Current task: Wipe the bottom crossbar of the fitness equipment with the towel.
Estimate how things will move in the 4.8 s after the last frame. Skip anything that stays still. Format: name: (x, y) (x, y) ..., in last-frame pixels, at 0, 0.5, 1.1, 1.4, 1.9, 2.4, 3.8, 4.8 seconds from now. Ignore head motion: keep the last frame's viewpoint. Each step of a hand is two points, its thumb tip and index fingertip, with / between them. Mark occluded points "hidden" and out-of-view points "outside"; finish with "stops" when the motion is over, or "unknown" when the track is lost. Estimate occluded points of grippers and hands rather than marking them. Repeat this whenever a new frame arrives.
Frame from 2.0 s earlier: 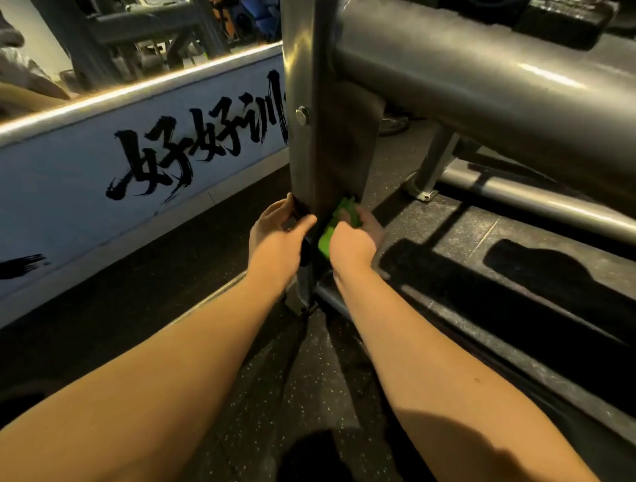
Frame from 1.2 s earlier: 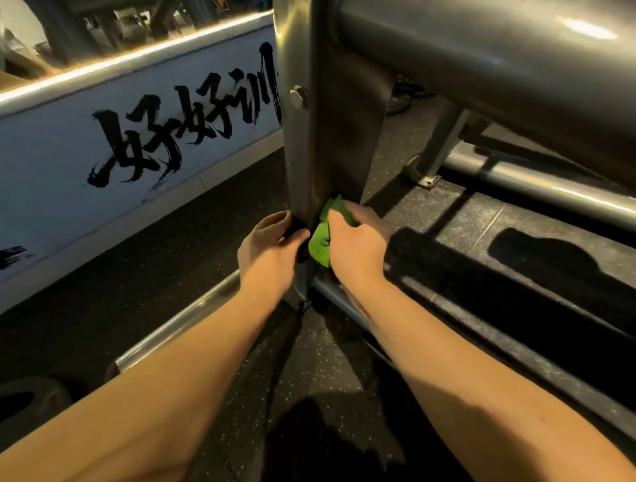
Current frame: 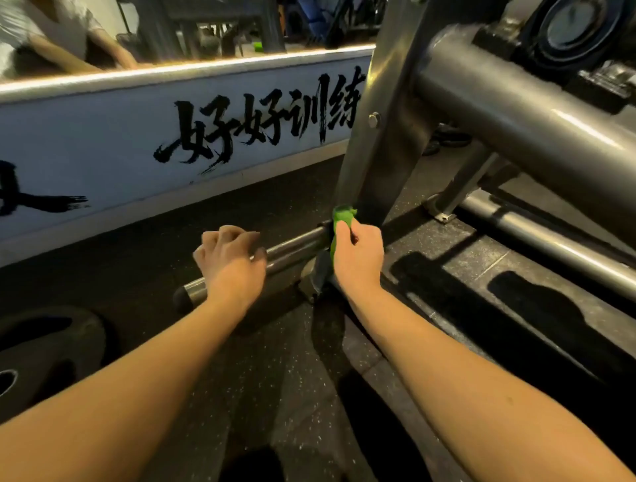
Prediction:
green towel: (342, 223) (298, 234) (292, 235) (227, 261) (315, 230) (304, 257) (281, 243) (282, 269)
left hand: (262, 251)/(256, 230) (213, 269)/(203, 270) (188, 286)/(181, 274) (186, 294)/(179, 276) (183, 296)/(176, 276) (184, 296)/(177, 276) (186, 296)/(176, 282) (185, 301)/(178, 287)
right hand: (343, 222)/(340, 231) (299, 244)/(300, 236) (296, 244)/(300, 245) (227, 266)/(230, 267) (322, 241)/(323, 233) (295, 261)/(304, 266) (313, 261)/(283, 229) (280, 266)/(274, 241)

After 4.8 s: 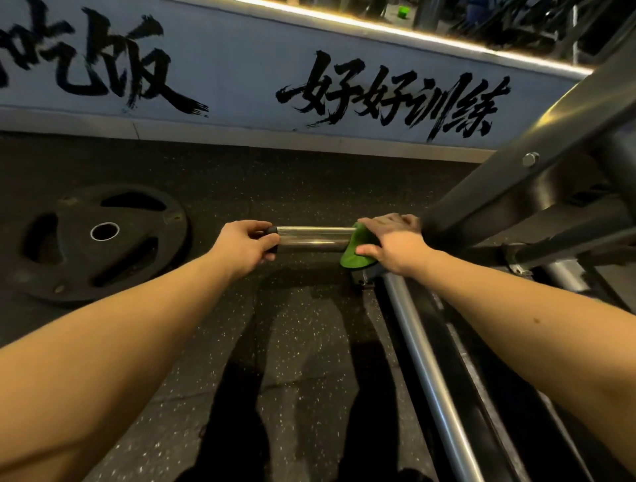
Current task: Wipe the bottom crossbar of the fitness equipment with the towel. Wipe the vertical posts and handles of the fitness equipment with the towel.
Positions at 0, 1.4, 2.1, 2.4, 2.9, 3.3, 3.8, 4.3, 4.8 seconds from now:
green towel: (357, 249) (273, 251) (335, 272) (308, 265) (256, 297) (274, 289) (297, 303) hidden hidden
left hand: (276, 239)/(272, 224) (271, 236)/(267, 229) (283, 259)/(281, 268) (307, 236)/(304, 260) (273, 278)/(282, 275) (281, 272)/(278, 262) (266, 279)/(267, 265) unknown
right hand: (358, 246)/(360, 222) (274, 257)/(266, 215) (344, 269)/(337, 257) (299, 272)/(302, 256) (271, 304)/(295, 266) (298, 282)/(303, 273) (297, 321)/(325, 291) (392, 223)/(447, 221) unknown

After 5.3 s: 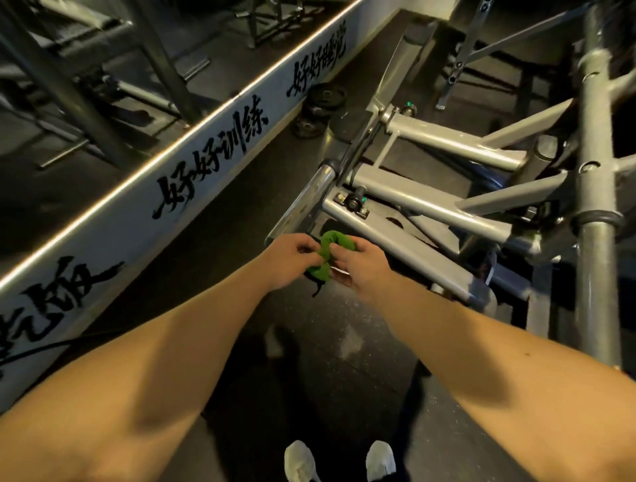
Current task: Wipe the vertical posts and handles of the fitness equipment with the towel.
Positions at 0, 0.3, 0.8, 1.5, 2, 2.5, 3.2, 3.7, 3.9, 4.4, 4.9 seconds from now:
green towel: (328, 254) (330, 247) (344, 191) (308, 197) (308, 197) (317, 184) (313, 191) (302, 196) (324, 176) (289, 215) (296, 209)
left hand: (324, 258)/(327, 255) (327, 230)/(330, 235) (321, 171)/(326, 173) (295, 191)/(301, 190) (319, 169)/(319, 170) (327, 164)/(318, 167) (331, 161)/(322, 159) (322, 173)/(319, 167) (313, 174)/(315, 175) (295, 202)/(298, 200) (294, 201)/(298, 199)
right hand: (328, 250)/(331, 242) (335, 234)/(332, 228) (350, 168)/(344, 178) (304, 194)/(314, 191) (303, 189)/(313, 202) (308, 178)/(323, 188) (310, 172)/(333, 190) (292, 194)/(312, 182) (311, 175)/(329, 164) (275, 219)/(300, 197) (285, 209)/(309, 193)

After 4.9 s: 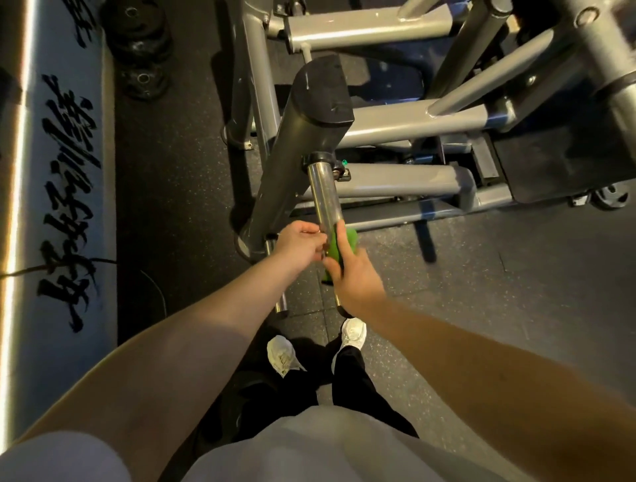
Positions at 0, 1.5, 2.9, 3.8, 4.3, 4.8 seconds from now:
green towel: (341, 249) (335, 300) (314, 117) (323, 101) (323, 70) (316, 66)
left hand: (324, 238)/(321, 230) (332, 276)/(336, 274) (282, 118)/(284, 114) (291, 68)/(299, 57) (329, 61)/(344, 62) (328, 69)/(343, 74)
right hand: (327, 257)/(341, 220) (343, 263)/(341, 235) (321, 101)/(325, 111) (315, 121)/(324, 106) (311, 75)/(315, 71) (296, 76)/(309, 73)

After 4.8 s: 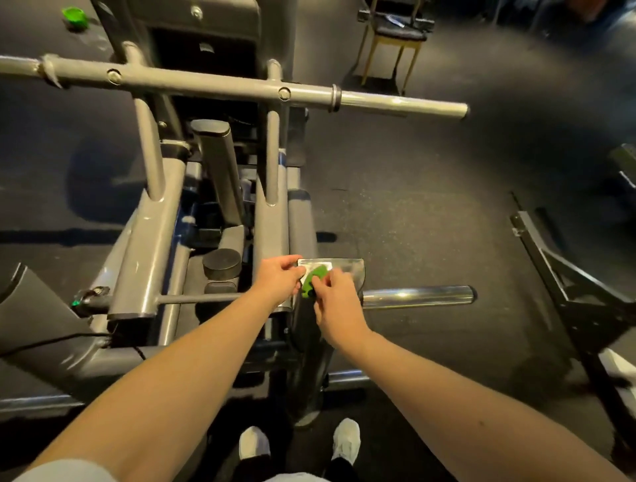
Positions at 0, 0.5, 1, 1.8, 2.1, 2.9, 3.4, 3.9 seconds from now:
green towel: (315, 279) (314, 267) (311, 263) (347, 261) (332, 286) (315, 345) (364, 336) (375, 352)
left hand: (300, 271)/(300, 260) (298, 263)/(300, 259) (297, 263)/(300, 260) (304, 272)/(296, 257) (304, 272)/(296, 258) (302, 281)/(292, 265) (357, 327)/(362, 320) (378, 345)/(375, 345)
right hand: (321, 300)/(317, 288) (312, 281)/(310, 268) (314, 280)/(308, 264) (351, 274)/(341, 258) (335, 309)/(332, 281) (334, 338)/(322, 321) (378, 318)/(376, 310) (384, 357)/(393, 342)

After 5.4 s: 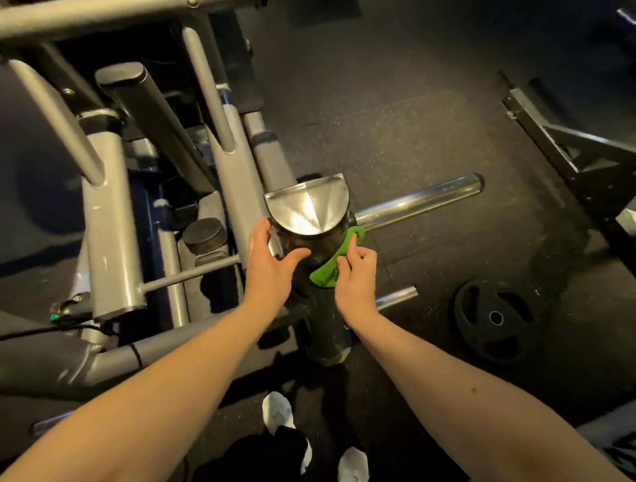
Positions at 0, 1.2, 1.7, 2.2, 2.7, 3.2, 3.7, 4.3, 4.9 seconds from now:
green towel: (334, 261) (340, 245) (331, 279) (316, 268) (315, 262) (311, 260) (319, 264) (330, 255) (329, 270)
left hand: (308, 250)/(281, 221) (306, 261)/(290, 248) (305, 268)/(286, 251) (301, 274)/(282, 251) (305, 287)/(294, 278) (305, 290)/(291, 278) (306, 291)/(292, 270) stops
right hand: (344, 254)/(352, 233) (342, 253)/(352, 227) (331, 282)/(344, 262) (317, 266)/(323, 257) (316, 260)/(313, 252) (313, 258)/(309, 249) (322, 260)/(317, 255) (332, 256)/(336, 241) (326, 277)/(353, 251)

